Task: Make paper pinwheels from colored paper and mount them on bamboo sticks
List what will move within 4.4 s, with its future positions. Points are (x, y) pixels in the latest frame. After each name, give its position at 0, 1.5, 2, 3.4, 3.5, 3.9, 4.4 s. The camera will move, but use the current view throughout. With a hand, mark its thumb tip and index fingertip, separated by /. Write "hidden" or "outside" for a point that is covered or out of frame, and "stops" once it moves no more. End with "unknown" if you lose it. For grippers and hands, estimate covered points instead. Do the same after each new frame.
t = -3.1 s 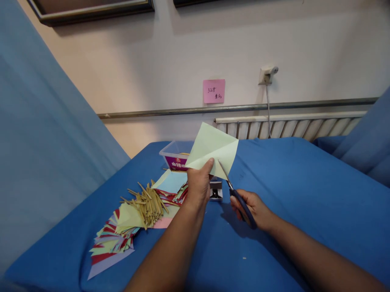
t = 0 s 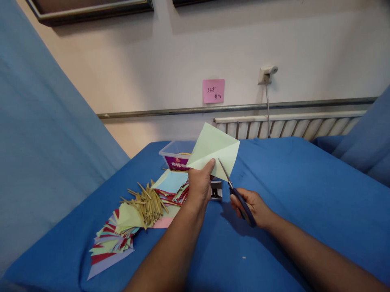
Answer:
light green square paper: (214, 151) (210, 149) (234, 174) (234, 155) (225, 150) (204, 142) (205, 145)
blue-handled scissors: (233, 190) (262, 163) (267, 162) (270, 163) (266, 166) (238, 189) (235, 193)
left hand: (216, 159)/(207, 151) (211, 158)/(204, 150) (229, 178)/(228, 167) (234, 167)/(232, 164) (227, 162)/(225, 161) (206, 155)/(205, 154) (207, 157)/(206, 157)
right hand: (230, 197)/(234, 206) (255, 168)/(252, 173) (257, 171)/(257, 170) (255, 169)/(257, 172) (254, 170)/(254, 176) (234, 193)/(235, 202) (230, 198)/(233, 208)

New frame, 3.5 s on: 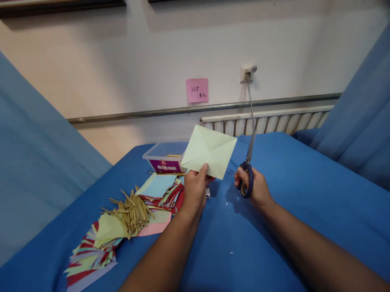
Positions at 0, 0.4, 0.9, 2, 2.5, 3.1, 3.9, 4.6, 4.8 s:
light green square paper: (208, 151) (187, 145) (188, 148) stops
blue-handled scissors: (248, 164) (224, 189) (221, 193) stops
left hand: (210, 163)/(210, 162) (190, 158)/(189, 157) (190, 159)/(190, 159) (191, 159)/(191, 158) (191, 159)/(191, 159) stops
right hand: (237, 168)/(238, 174) (219, 194)/(221, 201) (215, 198)/(220, 208) stops

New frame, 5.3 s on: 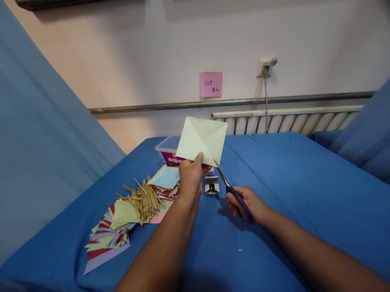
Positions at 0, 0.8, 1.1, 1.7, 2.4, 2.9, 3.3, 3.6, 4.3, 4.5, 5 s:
light green square paper: (202, 140) (204, 141) (204, 141) (205, 140) (205, 141) (207, 140) (208, 142) stops
left hand: (204, 152)/(206, 154) (206, 153)/(207, 154) (206, 153)/(207, 154) (208, 154)/(209, 156) (208, 154)/(208, 154) (209, 154)/(209, 156) (210, 155)/(210, 157) (209, 155)/(210, 158) stops

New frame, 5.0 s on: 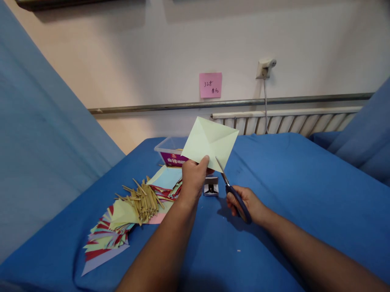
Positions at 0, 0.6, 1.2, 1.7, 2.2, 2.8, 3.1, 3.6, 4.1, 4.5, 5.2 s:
left hand: (211, 157)/(211, 160) (211, 156)/(212, 158) (212, 157)/(213, 160) (212, 157)/(213, 160) (213, 158)/(214, 163) (212, 158)/(213, 160) (213, 158)/(215, 163) (214, 158)/(216, 165) stops

